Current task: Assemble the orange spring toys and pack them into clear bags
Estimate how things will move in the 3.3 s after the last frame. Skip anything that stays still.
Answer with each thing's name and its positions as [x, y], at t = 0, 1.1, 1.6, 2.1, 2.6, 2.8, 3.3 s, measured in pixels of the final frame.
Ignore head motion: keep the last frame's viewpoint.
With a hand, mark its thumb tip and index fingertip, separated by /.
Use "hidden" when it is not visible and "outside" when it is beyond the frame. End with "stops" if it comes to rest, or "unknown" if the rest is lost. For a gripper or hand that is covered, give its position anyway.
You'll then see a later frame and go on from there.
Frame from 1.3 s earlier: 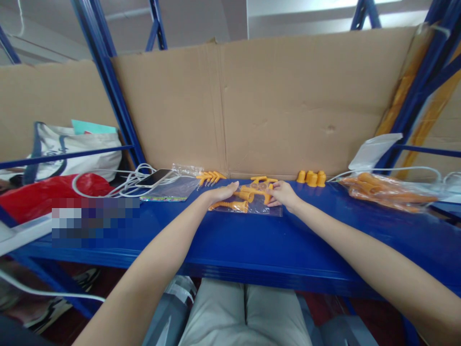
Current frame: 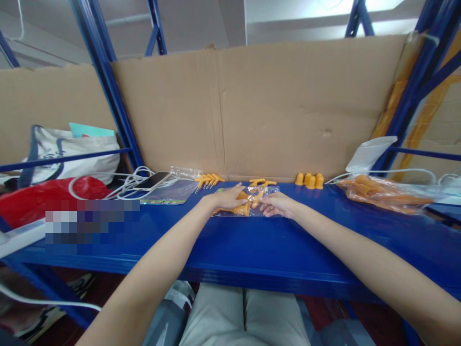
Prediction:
clear plastic bag: [243, 203] [241, 210] [241, 201] [241, 199] [245, 199] [246, 197] [249, 195]
assembled orange spring toy: [256, 183] [256, 183] [256, 183] [256, 188] [277, 192] stops
assembled orange spring toy: [266, 185] [266, 185] [263, 186] [262, 189] [283, 195] [286, 193] [287, 190]
left hand: [247, 200]/[245, 190] [240, 212]/[234, 211] [233, 204]/[227, 205] [231, 197]/[231, 200] [236, 194]/[235, 199] [239, 194]/[238, 199] [242, 193]/[244, 195]
right hand: [257, 200]/[258, 203] [253, 210]/[245, 207] [269, 181]/[258, 178] [268, 192]/[259, 187] [282, 198]/[281, 197] [284, 196]/[287, 196] [287, 192]/[283, 191]

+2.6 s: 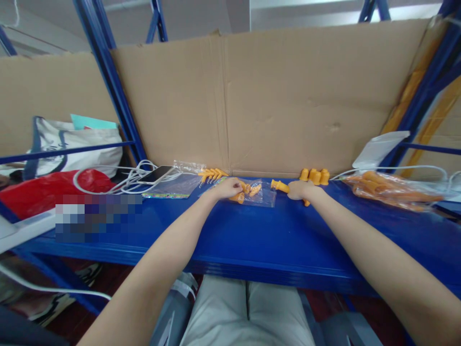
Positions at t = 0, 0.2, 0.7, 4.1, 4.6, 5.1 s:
assembled orange spring toy: [287, 190] [291, 188] [292, 185] [293, 184] [297, 175] [279, 188]
left hand: [240, 188]/[239, 193] [243, 188]/[242, 193] [246, 187]/[248, 189] [237, 183]/[238, 177] stops
right hand: [286, 193]/[285, 192] [289, 191]/[291, 191] [292, 187]/[288, 186] [294, 185]/[296, 182] [301, 179]/[299, 181] [286, 189]/[284, 189]

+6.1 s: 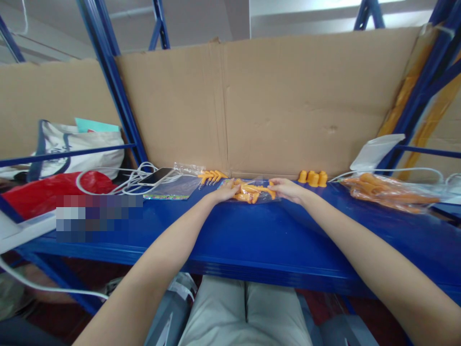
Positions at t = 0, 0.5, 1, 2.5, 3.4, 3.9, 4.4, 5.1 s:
clear plastic bag: [251, 192] [252, 193] [251, 193] [242, 193] [247, 193] [247, 195] [247, 193] [251, 204]
left hand: [240, 184]/[235, 179] [248, 187]/[250, 183] [249, 180]/[252, 182] unknown
right hand: [266, 189]/[263, 183] [268, 188]/[266, 186] [266, 186]/[264, 184] [254, 191]/[259, 197] [266, 173]/[264, 186] [259, 182]/[263, 192] [263, 187]/[264, 191] [278, 174]/[284, 185]

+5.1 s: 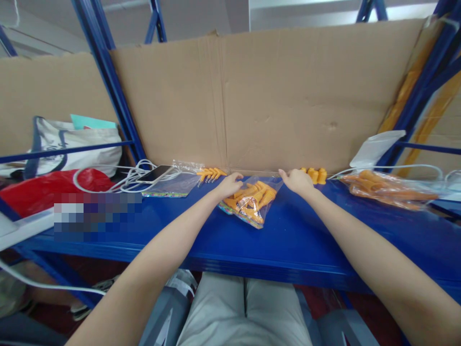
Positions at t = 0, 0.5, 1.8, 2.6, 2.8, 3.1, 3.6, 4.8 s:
clear plastic bag: [251, 201] [256, 208] [258, 213] [258, 210] [258, 210] [258, 212] [259, 213] [257, 217]
left hand: [240, 183]/[245, 179] [239, 184]/[242, 186] [240, 190]/[242, 185] [234, 191]/[240, 196] [242, 189]/[239, 196] [245, 190]/[254, 187] [247, 192]/[258, 191] [259, 193]/[257, 198]
right hand: [277, 171]/[283, 183] [267, 182]/[272, 191] [273, 191]/[270, 187] [279, 190]/[278, 194] [270, 187]/[276, 195] [264, 188]/[268, 187] [266, 189]/[269, 193] [261, 194]/[267, 200]

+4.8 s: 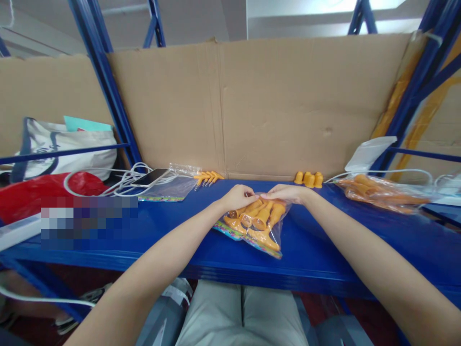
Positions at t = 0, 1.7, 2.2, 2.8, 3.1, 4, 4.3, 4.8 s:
clear plastic bag: [255, 222] [370, 183] [372, 182] stops
orange handle with spring: [215, 177] [215, 177] [215, 177] [215, 177] [215, 177] [217, 178] [239, 190] [238, 189]
orange bell-shaped cap: [310, 181] [310, 181] [310, 181] [310, 181] [310, 181] [301, 179] [293, 184] [272, 186]
left hand: [256, 197]/[254, 202] [251, 189]/[247, 198] [250, 195]/[247, 201] [245, 195]/[245, 197] [231, 192]/[228, 183] [227, 191]/[225, 194] [239, 191]/[246, 188] [230, 192]/[233, 187]
right hand: [259, 198]/[265, 205] [391, 175]/[400, 179] unknown

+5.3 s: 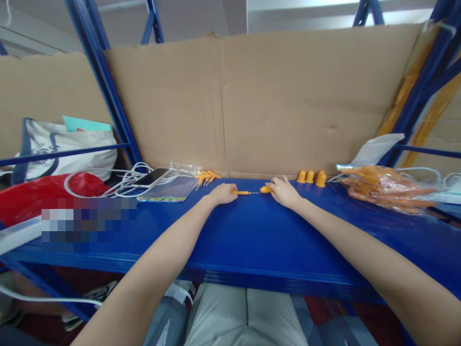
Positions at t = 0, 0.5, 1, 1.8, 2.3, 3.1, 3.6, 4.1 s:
left hand: [234, 195]/[236, 191] [235, 194]/[238, 191] [240, 196]/[240, 190] [243, 195]/[243, 189] [242, 195]/[243, 188] [247, 192]/[243, 188] stops
right hand: [272, 189]/[265, 184] [266, 191]/[262, 186] [264, 192]/[259, 187] [264, 183]/[268, 191] [264, 175]/[268, 195] [265, 187]/[263, 185] [264, 186]/[263, 188] [264, 183]/[264, 189]

